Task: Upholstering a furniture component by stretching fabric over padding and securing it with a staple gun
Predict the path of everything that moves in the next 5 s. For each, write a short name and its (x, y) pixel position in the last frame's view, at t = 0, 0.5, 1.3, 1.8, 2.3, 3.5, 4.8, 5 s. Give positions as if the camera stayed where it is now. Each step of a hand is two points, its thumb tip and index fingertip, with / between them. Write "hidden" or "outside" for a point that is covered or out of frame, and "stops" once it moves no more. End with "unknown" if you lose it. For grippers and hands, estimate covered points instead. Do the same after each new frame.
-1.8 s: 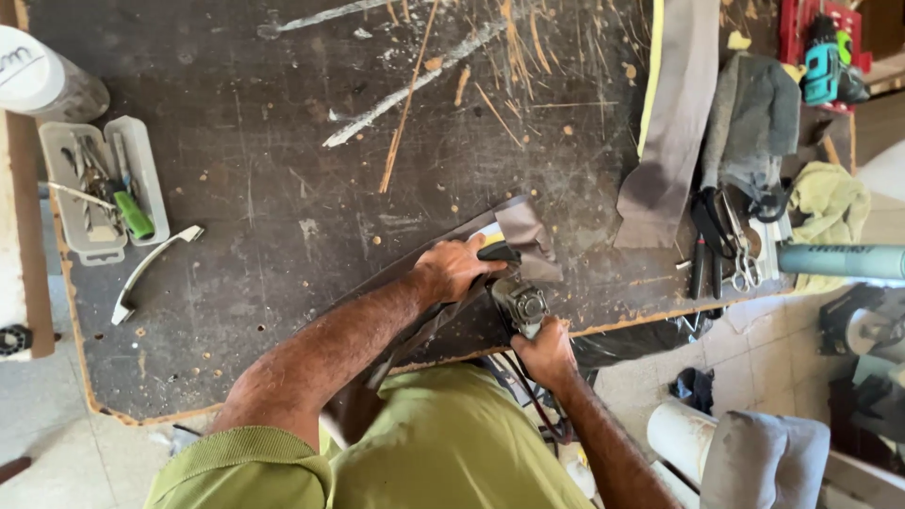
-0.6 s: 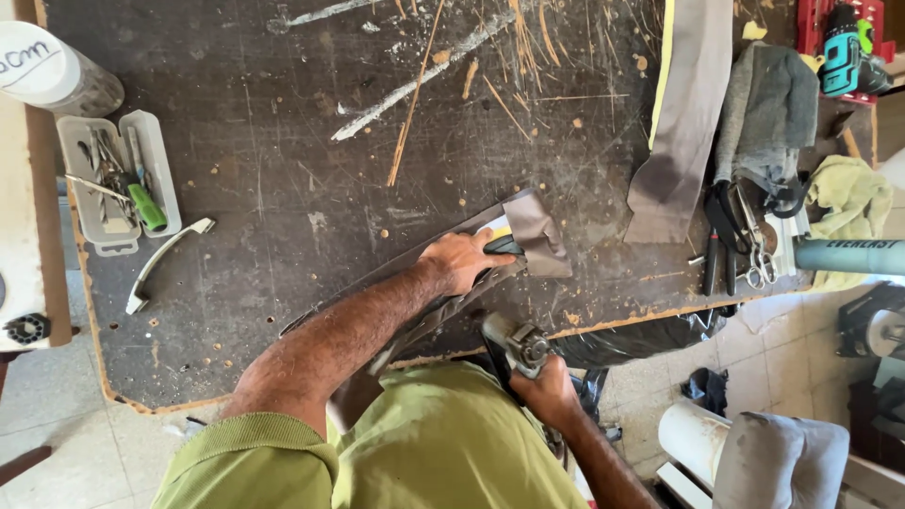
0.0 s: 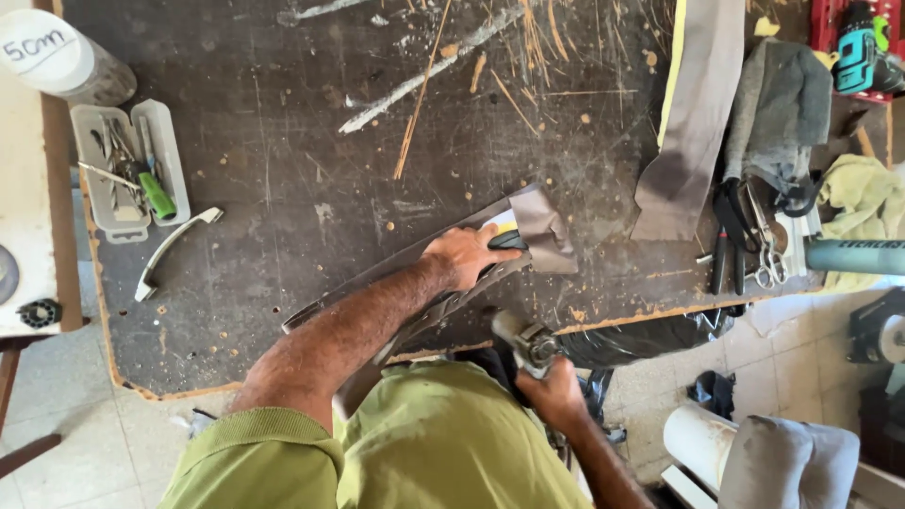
pneumatic staple gun: (527, 346) (590, 314) (632, 250) (632, 250) (632, 250) (632, 250) (614, 252) (613, 258)
padded panel with taupe fabric: (431, 279) (430, 276) (441, 278) (434, 266) (458, 238) (491, 219) (474, 199) (468, 193)
left hand: (474, 267)/(520, 257) (482, 266)/(519, 248) (414, 328)/(415, 302) (394, 299)/(393, 279) (374, 309)/(370, 290) (395, 309)/(391, 308) (413, 309)/(411, 325) (423, 312)/(425, 323)
right hand: (521, 378)/(522, 381) (594, 341)/(602, 319) (511, 289)/(498, 270) (487, 243)/(486, 229) (534, 211)/(521, 208) (412, 290)/(423, 286) (598, 284)/(628, 239) (607, 285)/(623, 246)

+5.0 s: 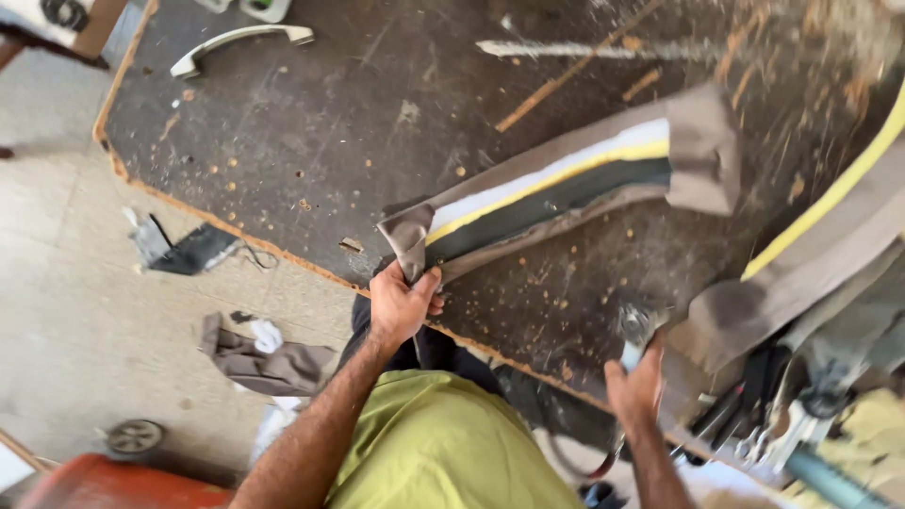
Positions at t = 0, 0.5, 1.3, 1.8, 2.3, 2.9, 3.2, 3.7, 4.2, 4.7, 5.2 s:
pneumatic staple gun: (639, 339) (523, 302) (495, 306) (478, 316) (547, 354) (610, 327) stops
left hand: (437, 269)/(431, 280) (432, 271)/(430, 286) (437, 266)/(435, 282) (434, 264)/(434, 282) (433, 271)/(425, 297) (434, 272)/(434, 297) (435, 270)/(435, 293) (435, 273)/(433, 295) (463, 304)/(450, 277) (440, 274)/(431, 274) (432, 268)/(427, 266)
right hand: (612, 359)/(651, 334) (518, 324)/(518, 344) (493, 327)/(487, 332) (479, 333)/(475, 325) (536, 372)/(535, 366) (462, 295)/(464, 291) (449, 274)/(450, 278) (465, 308)/(473, 306) (460, 270)/(460, 270) (448, 269)/(452, 266) (495, 275)/(505, 250)

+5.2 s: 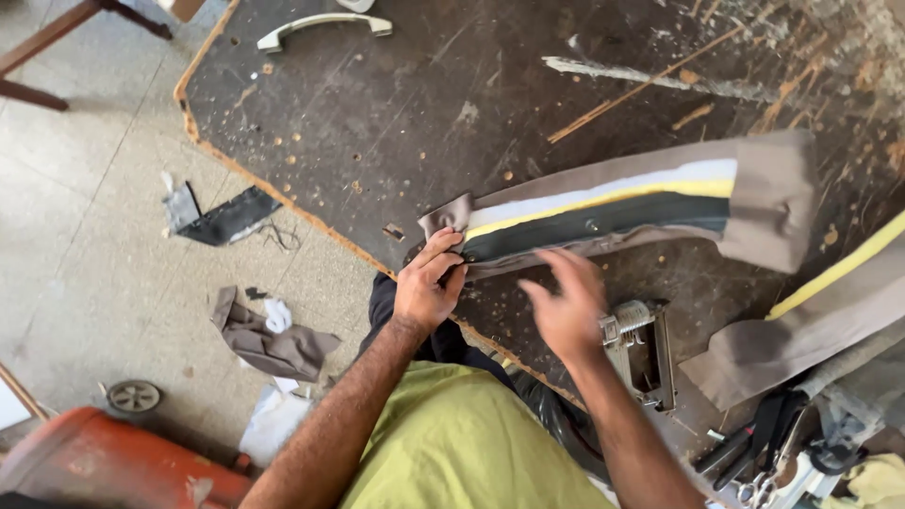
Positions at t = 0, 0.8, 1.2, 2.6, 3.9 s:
pneumatic staple gun: (636, 346) (507, 304) (501, 301) (669, 371) (669, 371)
padded panel with taupe fabric: (611, 209) (598, 214) (597, 214) (476, 223) (504, 221)
left hand: (466, 263)/(462, 261) (461, 258)/(467, 254) (460, 257)/(467, 250) (569, 274)/(582, 274) (611, 266)/(621, 270)
right hand: (526, 279)/(540, 255) (502, 344)/(512, 341) (496, 339)/(505, 329) (601, 295)/(602, 286) (633, 288)/(626, 301)

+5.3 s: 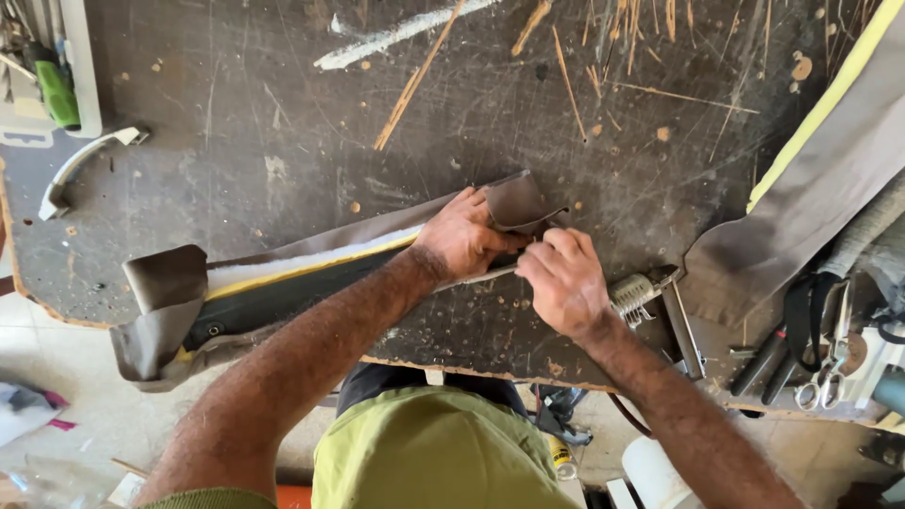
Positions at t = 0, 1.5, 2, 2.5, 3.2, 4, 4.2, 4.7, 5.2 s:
pneumatic staple gun: (651, 311) (651, 311) (651, 311) (651, 311) (651, 311) (618, 354) (591, 370) (552, 329) (522, 339)
padded panel with taupe fabric: (339, 280) (383, 262) (384, 258) (392, 253) (390, 256) (371, 260) (369, 269) stops
left hand: (517, 243)/(521, 250) (507, 244)/(516, 244) (509, 241)/(519, 244) (512, 236)/(523, 232) (523, 276)/(524, 234) (534, 252)/(517, 236) (533, 251)/(521, 236) (536, 251)/(526, 235) (542, 251)/(530, 229)
right hand: (523, 263)/(522, 266) (531, 285)/(536, 281) (518, 267)/(518, 264) (533, 252)/(542, 244) (534, 222)/(550, 235) (582, 383)/(627, 349) (555, 376)/(570, 374) (531, 344)/(526, 343) (504, 358)/(506, 349)

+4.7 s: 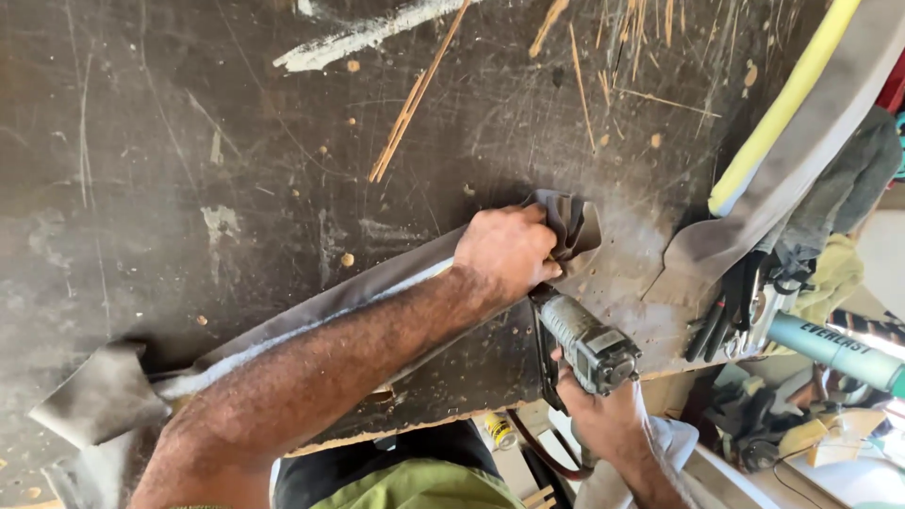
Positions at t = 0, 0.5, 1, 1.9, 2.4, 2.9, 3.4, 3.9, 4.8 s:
pneumatic staple gun: (583, 351) (555, 368) (627, 350) (639, 324) stops
padded panel with taupe fabric: (339, 314) (339, 310) (344, 311) (396, 346) (387, 318) (383, 435) (437, 380) (457, 355) (430, 334)
left hand: (559, 272)/(540, 254) (567, 272)/(545, 247) (575, 276)/(538, 264) (350, 483)/(323, 478) (182, 400)/(160, 390) outside/(313, 494) (448, 478)/(447, 474) (397, 427)/(413, 480) (459, 350)/(455, 341)
right hand: (567, 372)/(560, 372) (543, 394)/(539, 382) (608, 380)/(644, 339) (521, 369)/(518, 359) (481, 311)/(471, 300) (558, 405)/(559, 393) (519, 440)/(521, 434) (484, 447)/(472, 418) (464, 328)/(472, 308)

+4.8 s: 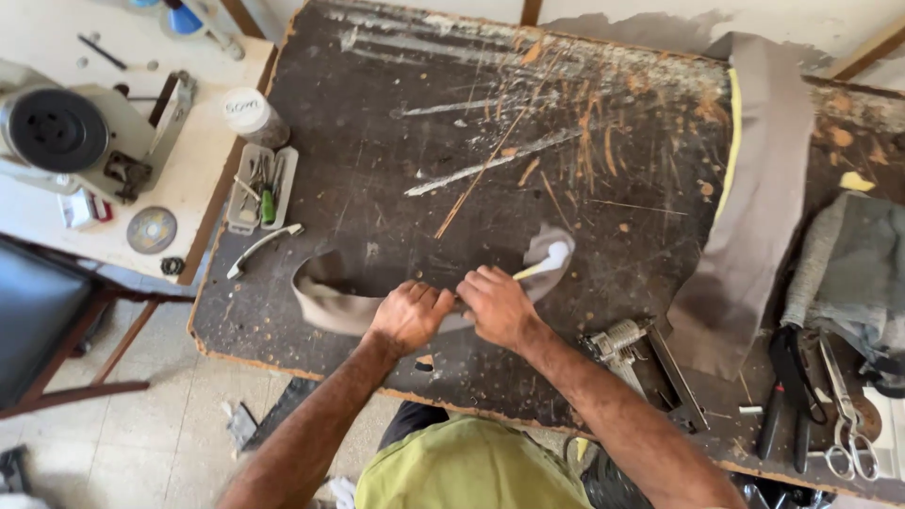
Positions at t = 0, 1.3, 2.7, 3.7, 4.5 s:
padded panel with taupe fabric: (436, 301) (459, 335) (462, 324) stops
left hand: (445, 304)/(445, 302) (491, 344)/(481, 293) (489, 330)/(493, 288) (475, 308)/(487, 284) (470, 320)/(458, 323)
right hand: (464, 316)/(464, 296) (495, 357)/(504, 362) (476, 360)/(478, 391) (465, 321)/(473, 332) (482, 316)/(481, 323)

